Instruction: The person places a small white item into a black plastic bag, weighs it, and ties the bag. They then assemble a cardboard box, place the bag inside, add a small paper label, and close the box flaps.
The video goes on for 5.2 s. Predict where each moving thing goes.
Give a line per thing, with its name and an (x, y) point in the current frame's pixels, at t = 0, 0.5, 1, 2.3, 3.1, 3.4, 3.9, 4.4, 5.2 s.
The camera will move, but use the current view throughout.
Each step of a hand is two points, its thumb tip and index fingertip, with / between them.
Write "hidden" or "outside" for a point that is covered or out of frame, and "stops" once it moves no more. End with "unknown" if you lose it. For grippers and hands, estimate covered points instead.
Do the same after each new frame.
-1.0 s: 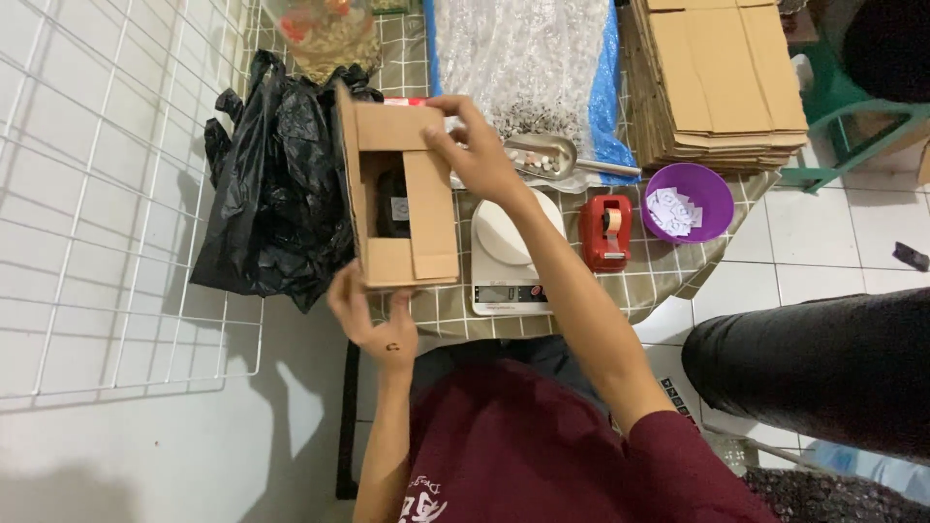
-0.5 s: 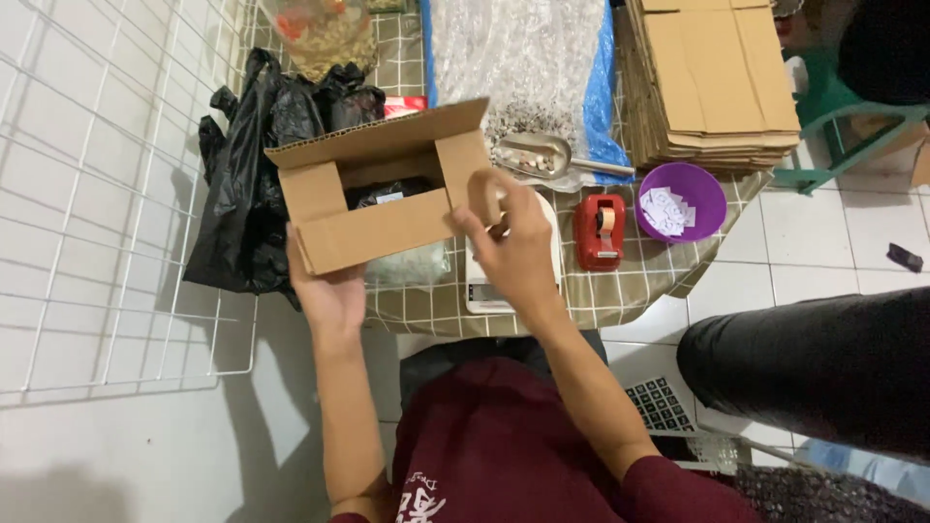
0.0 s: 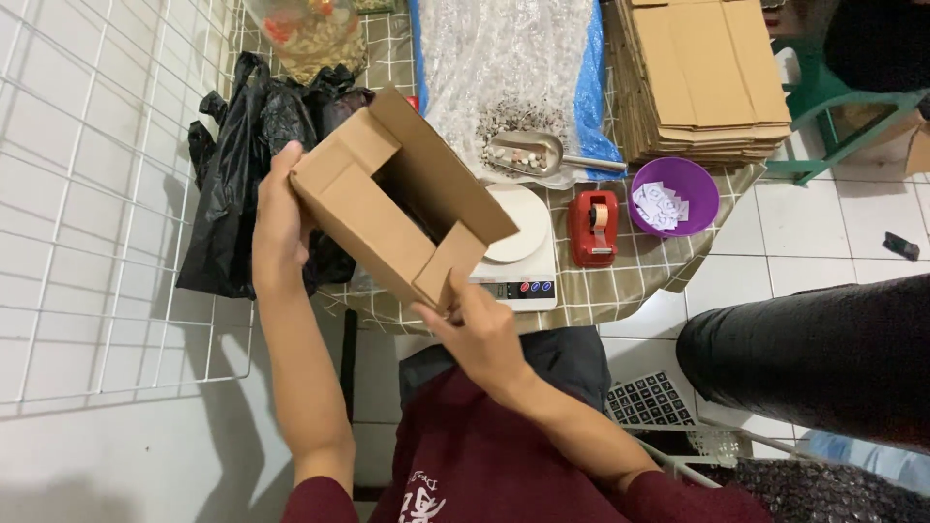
small brown cardboard box: (401, 203) (401, 207) (389, 206) (363, 204) (373, 207) (369, 210) (369, 211) (478, 229) (693, 272)
left hand: (295, 151)/(317, 165) (312, 130)/(340, 134) (360, 166)/(381, 123) (346, 138)/(350, 145) (388, 157)/(385, 113) (357, 171)/(366, 156) (416, 289)/(367, 244) (479, 348)/(419, 249) (635, 355)/(642, 261)
right hand: (419, 310)/(448, 282) (373, 306)/(412, 291) (353, 283)/(389, 292) (345, 233)/(378, 175) (340, 245)/(378, 175) (357, 222)/(385, 175) (369, 141)/(366, 129) (520, 141)/(524, 123) (771, 243)/(742, 200)

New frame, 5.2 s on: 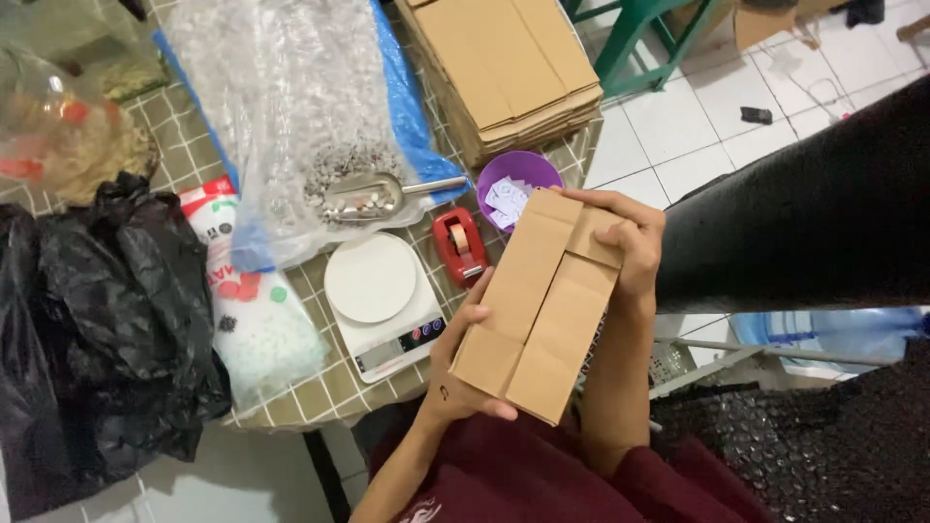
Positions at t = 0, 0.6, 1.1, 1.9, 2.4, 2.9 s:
small brown cardboard box: (541, 302) (492, 327) (508, 322) (514, 243) (502, 251) (416, 198)
left hand: (509, 417)/(488, 314) (455, 443)/(439, 337) (479, 432)/(455, 328) (521, 363)/(471, 273) (483, 338)/(464, 278) (403, 280)/(363, 214)
right hand: (601, 243)/(567, 203) (559, 259)/(527, 218) (570, 241)/(550, 209) (539, 310)/(543, 234) (530, 311)/(529, 236) (453, 258)/(456, 185)

